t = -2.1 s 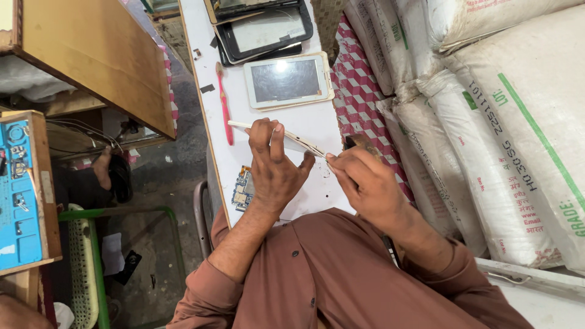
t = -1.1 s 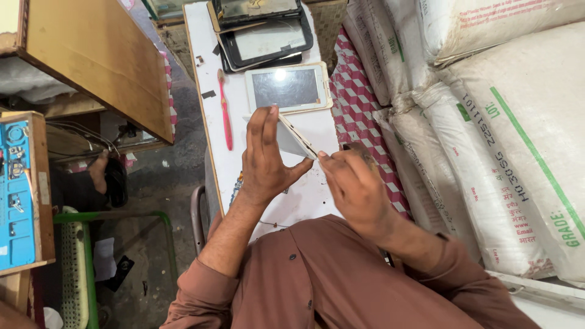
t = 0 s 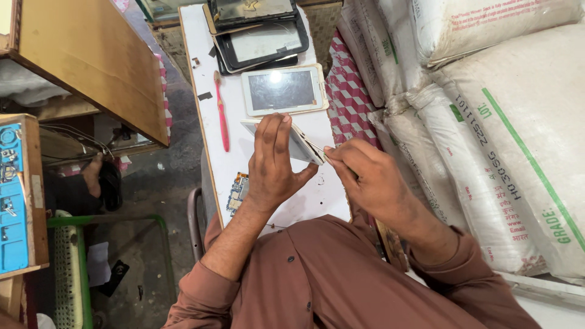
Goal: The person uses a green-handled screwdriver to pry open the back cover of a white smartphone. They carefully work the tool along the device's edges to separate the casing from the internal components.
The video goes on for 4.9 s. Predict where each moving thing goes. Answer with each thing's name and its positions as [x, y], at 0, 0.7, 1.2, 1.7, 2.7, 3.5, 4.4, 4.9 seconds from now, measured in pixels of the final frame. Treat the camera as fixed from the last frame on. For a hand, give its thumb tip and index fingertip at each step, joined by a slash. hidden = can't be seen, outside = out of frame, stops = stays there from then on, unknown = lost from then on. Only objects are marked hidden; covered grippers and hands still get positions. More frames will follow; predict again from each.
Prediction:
white smartphone with cream back cover: [292, 140] [289, 141] [292, 141] [298, 146] [302, 151] [286, 139] [288, 150] [291, 153]
green-handled screwdriver: [347, 170] [321, 162] [324, 157] [328, 151] [356, 151] [350, 184] [334, 185] [339, 177]
left hand: [313, 161]/[287, 117] [316, 157]/[282, 117] [317, 154]/[287, 118] [314, 168]/[298, 126] [316, 177]/[305, 130] [315, 161]/[262, 108] [285, 143]/[263, 115] [297, 157]/[264, 119]
right hand: [330, 163]/[328, 153] [322, 170]/[322, 151] [322, 168]/[318, 147] [345, 162]/[334, 151] [340, 158]/[335, 152] [343, 188]/[336, 164] [319, 181]/[313, 166] [319, 177]/[321, 154]

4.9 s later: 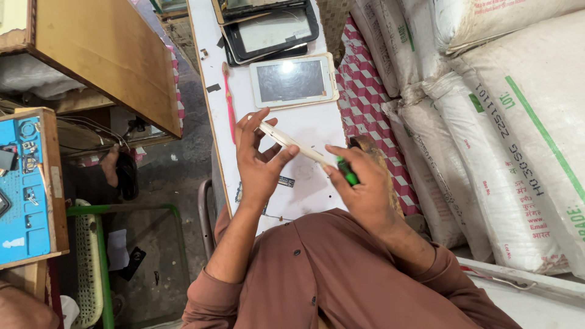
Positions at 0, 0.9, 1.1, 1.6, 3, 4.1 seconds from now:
white smartphone with cream back cover: [296, 145] [293, 147] [295, 145] [283, 143] [277, 147] [287, 147]
green-handled screwdriver: [346, 170] [324, 170] [326, 169] [342, 165] [329, 184] [328, 175]
left hand: [302, 150]/[269, 111] [315, 167]/[272, 114] [316, 164]/[273, 113] [310, 163]/[276, 123] [302, 159]/[263, 145] [268, 150]/[270, 156]
right hand: [325, 170]/[327, 146] [320, 172]/[312, 147] [320, 169]/[317, 147] [331, 167]/[330, 145] [321, 185]/[316, 166] [328, 181]/[324, 161]

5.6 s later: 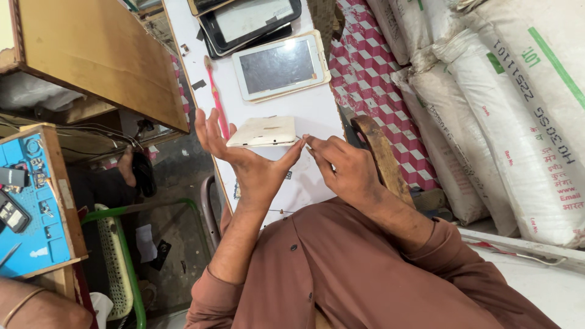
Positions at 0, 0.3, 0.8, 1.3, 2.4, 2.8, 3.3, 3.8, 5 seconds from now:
white smartphone with cream back cover: [264, 133] [261, 132] [251, 135] [264, 141] [258, 124] [256, 119] [251, 115] [246, 109] [248, 106]
green-handled screwdriver: [315, 154] [307, 157] [314, 157] [312, 166] hidden hidden hidden hidden [311, 147]
left hand: [302, 140]/[208, 121] [294, 142]/[212, 125] [259, 138]/[192, 111] [278, 144]/[218, 112] [280, 131]/[217, 89] [271, 124]/[204, 78] [272, 119]/[189, 87] [273, 119]/[187, 85] [264, 109]/[183, 86]
right hand: [313, 152]/[305, 136] [308, 159]/[301, 143] [318, 164]/[310, 147] [313, 169]/[302, 151] [325, 143]/[302, 130] [311, 131]/[296, 128] [304, 126]/[293, 122] [301, 142]/[286, 125] [300, 144]/[294, 127]

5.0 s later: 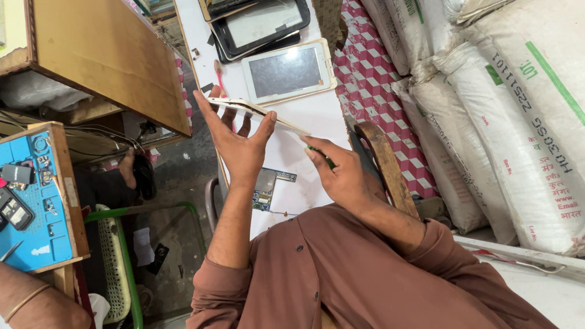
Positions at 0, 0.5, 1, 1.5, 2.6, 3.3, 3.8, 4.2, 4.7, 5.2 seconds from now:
left hand: [274, 115]/[196, 91] [281, 119]/[199, 91] [290, 124]/[207, 93] [291, 126]/[206, 97] [282, 110]/[207, 63] [259, 111]/[194, 84] [278, 118]/[196, 94] [278, 118]/[206, 68] [276, 116]/[210, 64] [273, 114]/[200, 77]
right hand: [308, 151]/[303, 134] [311, 149]/[304, 132] [313, 150]/[307, 133] [310, 148]/[304, 127] [302, 126]/[293, 123] [305, 149]/[291, 134] [309, 150]/[296, 134] [308, 132]/[295, 131] [308, 130]/[293, 128] [313, 154]/[298, 131]

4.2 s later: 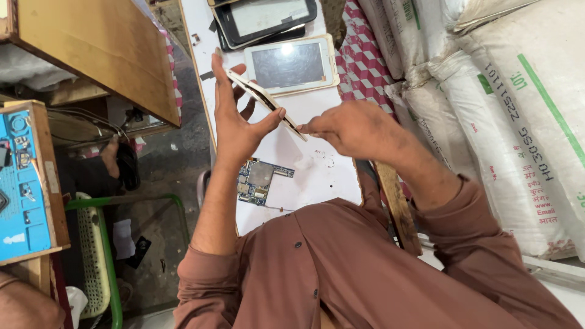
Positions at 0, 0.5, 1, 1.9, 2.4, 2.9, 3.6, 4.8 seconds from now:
white smartphone with cream back cover: [265, 100] [265, 99] [262, 100] [259, 94] [265, 134] [264, 145] [266, 145] [267, 138]
left hand: [284, 113]/[213, 55] [282, 111]/[217, 51] [280, 108]/[205, 64] [273, 102]/[201, 57] [277, 141]/[203, 110] [274, 149]/[199, 122] [282, 151]/[204, 122] [275, 145]/[205, 113]
right hand: [315, 130]/[301, 128] [315, 128]/[300, 125] [317, 153]/[304, 128] [318, 129]/[299, 123] [331, 169]/[316, 150] [334, 174]/[321, 157] [335, 179]/[321, 160] [334, 170]/[334, 156]

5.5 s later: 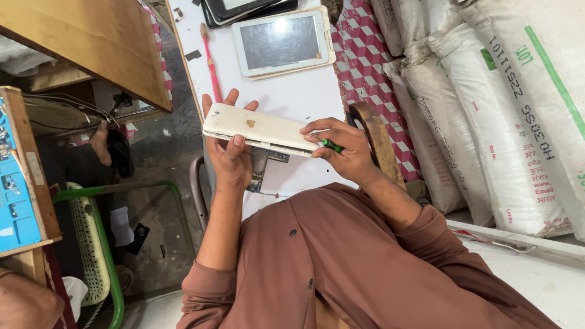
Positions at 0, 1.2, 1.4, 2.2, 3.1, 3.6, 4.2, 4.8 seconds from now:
white smartphone with cream back cover: [261, 129] [290, 154] [293, 157] [279, 141] [292, 146] [302, 139] [291, 136] [288, 139]
green-handled screwdriver: [329, 144] [326, 162] [327, 164] [335, 157] [311, 165] [328, 166] [331, 143] [334, 152]
left hand: [242, 136]/[208, 95] [292, 185]/[256, 102] [292, 190]/[262, 105] [299, 176]/[246, 102] [303, 178]/[273, 102] [309, 176]/[284, 103] [305, 174]/[250, 97] [282, 173]/[235, 94]
right hand: [313, 156]/[308, 140] [306, 188]/[303, 133] [310, 188]/[305, 137] [311, 175]/[316, 131] [303, 171]/[300, 137] [305, 163]/[313, 137] [311, 171]/[321, 112] [320, 177]/[323, 118]

